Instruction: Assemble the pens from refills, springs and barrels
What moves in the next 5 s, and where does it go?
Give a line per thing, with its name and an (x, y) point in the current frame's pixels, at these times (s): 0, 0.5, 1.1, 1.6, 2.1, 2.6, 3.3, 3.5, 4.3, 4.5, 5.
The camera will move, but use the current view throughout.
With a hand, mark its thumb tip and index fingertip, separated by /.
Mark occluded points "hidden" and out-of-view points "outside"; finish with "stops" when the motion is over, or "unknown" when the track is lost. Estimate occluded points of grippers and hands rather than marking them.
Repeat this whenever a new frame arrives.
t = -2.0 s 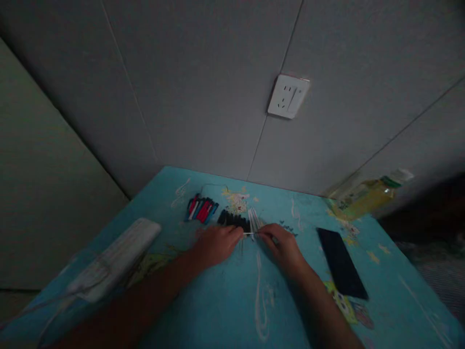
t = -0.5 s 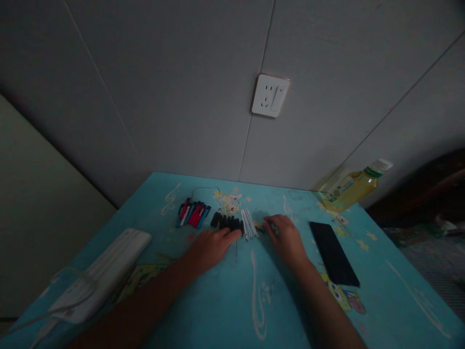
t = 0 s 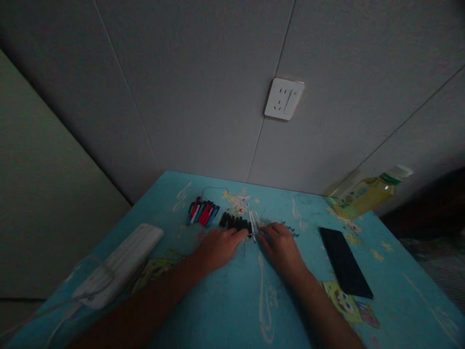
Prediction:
blue and black pen: hidden hidden (244, 225) (244, 228) (244, 237) (247, 237) (249, 238) (247, 239) (250, 238) (248, 241) (246, 237)
black pen barrel: (249, 228) (251, 229) (257, 225) (258, 226) (248, 237) (250, 238) (252, 238) (249, 240) (253, 239) (251, 241) (248, 237)
left hand: (238, 240)/(246, 233) (231, 230)/(239, 221) (234, 232)/(241, 224) (238, 234)/(243, 227) (246, 246)/(245, 234) (245, 242)/(243, 235) (246, 244)/(245, 236) (247, 245)/(244, 237) (245, 244)/(245, 238) (247, 248)/(247, 240) (244, 241)/(244, 235)
right hand: (261, 236)/(259, 231) (254, 234)/(254, 233) (268, 229)/(264, 224) (268, 230)/(263, 224) (257, 242)/(251, 236) (256, 241)/(253, 239) (255, 245)/(253, 235) (255, 244)/(255, 246) (254, 246)/(251, 240) (255, 245)/(253, 245) (282, 227)/(286, 226)

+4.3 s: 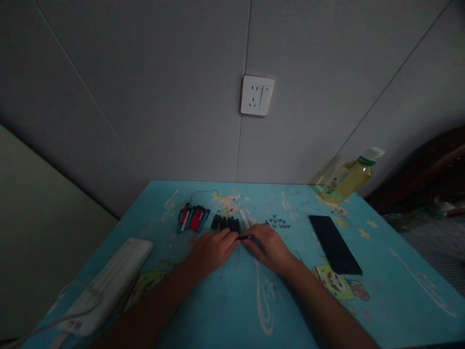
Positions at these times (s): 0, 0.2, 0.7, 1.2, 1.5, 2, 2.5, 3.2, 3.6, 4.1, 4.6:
right hand: (246, 243)/(243, 238) (247, 242)/(246, 243) (272, 221)/(276, 219) (273, 223)/(274, 223) (254, 231)/(253, 231) (249, 236)/(248, 237) (250, 241)/(246, 240) stops

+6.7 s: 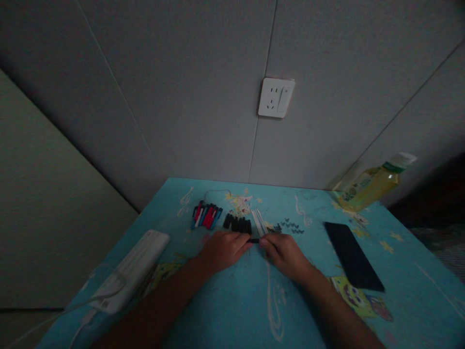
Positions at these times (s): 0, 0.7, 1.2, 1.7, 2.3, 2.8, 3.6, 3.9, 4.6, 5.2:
blue and black pen: (254, 240) (249, 221) (240, 232) (245, 244) (246, 243) (248, 240) (249, 242) (248, 242) (249, 241) (249, 230)
black pen barrel: (254, 240) (259, 229) (244, 244) (245, 258) (247, 261) (245, 263) (249, 263) (248, 263) (247, 265) hidden
left hand: (250, 246)/(247, 241) (236, 216)/(229, 206) (240, 221)/(231, 204) (248, 229)/(245, 212) (248, 230)/(245, 212) (255, 244)/(250, 215) (253, 245)/(247, 214) (253, 244)/(246, 215) (253, 245)/(248, 216) (251, 237)/(239, 207)
right hand: (262, 242)/(264, 252) (267, 229)/(261, 246) (251, 250)/(249, 268) (253, 244)/(256, 260) (248, 256)/(253, 268) (248, 257)/(254, 267) (252, 257)/(251, 271) (251, 255)/(250, 269) (248, 257)/(249, 271) (253, 245)/(250, 247)

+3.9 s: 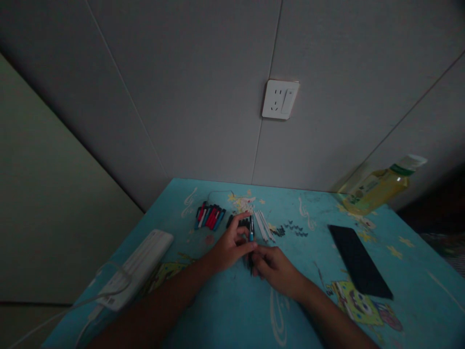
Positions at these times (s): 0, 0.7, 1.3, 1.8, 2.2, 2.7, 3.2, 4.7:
blue and black pen: (251, 243) (252, 243) (252, 232) (290, 198) (289, 190) stops
black pen barrel: (251, 265) (249, 267) hidden hidden hidden hidden (299, 191) (299, 191)
left hand: (256, 246)/(249, 217) (256, 247)/(251, 218) (254, 239)/(242, 209) (248, 235)/(253, 228) (247, 239)/(253, 240) (247, 241)/(251, 242) (241, 233)/(247, 230) (251, 239)/(255, 231)
right hand: (254, 257)/(253, 271) (251, 259)/(252, 273) (256, 247)/(253, 249) (301, 203)/(300, 201) (298, 193)/(297, 192) (297, 194)/(293, 189) (260, 237)/(255, 232) (268, 231)/(262, 225)

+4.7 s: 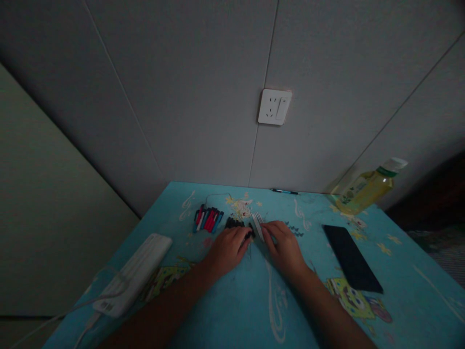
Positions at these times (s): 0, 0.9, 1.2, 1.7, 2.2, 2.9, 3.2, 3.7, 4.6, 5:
left hand: (249, 240)/(252, 233) (249, 241)/(250, 232) (249, 243)/(248, 239) (249, 243)/(247, 242) (248, 241)/(255, 234) (248, 238)/(252, 235) (246, 239)/(254, 232) (247, 240)/(255, 235) (250, 242)/(254, 239) (249, 241)/(254, 239)
right hand: (266, 232)/(260, 227) (274, 235)/(273, 234) (273, 234)/(272, 233) (274, 233)/(273, 233) (272, 234)/(270, 233) (272, 232)/(271, 234) (271, 233)/(270, 233) (270, 232)/(268, 231) (258, 240)/(255, 241) (258, 241)/(254, 240)

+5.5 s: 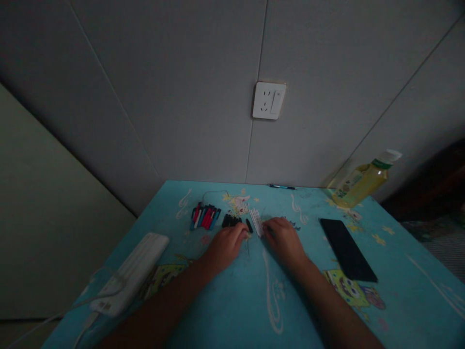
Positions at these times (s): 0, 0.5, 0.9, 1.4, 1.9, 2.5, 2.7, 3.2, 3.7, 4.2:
black pen barrel: hidden hidden hidden (241, 230) (240, 235) (243, 238) (243, 238) (244, 241) (243, 238) (245, 242)
white pen refill: hidden hidden hidden hidden hidden (262, 213) (262, 211) (261, 221) (256, 228) (254, 235)
left hand: (245, 234)/(250, 233) (241, 228)/(248, 225) (243, 228)/(247, 229) (246, 232)/(249, 231) (248, 235)/(250, 234) (252, 239)/(251, 233) (253, 241)/(253, 235) (254, 242)/(255, 240) (251, 239)/(253, 236) (256, 245)/(257, 244)
right hand: (266, 229)/(263, 227) (270, 230)/(270, 232) (271, 227)/(272, 232) (269, 227)/(271, 229) (269, 225)/(272, 229) (272, 220)/(269, 213) (268, 221)/(262, 218) (261, 225)/(259, 227) (260, 227)/(258, 223) (258, 230)/(255, 235)

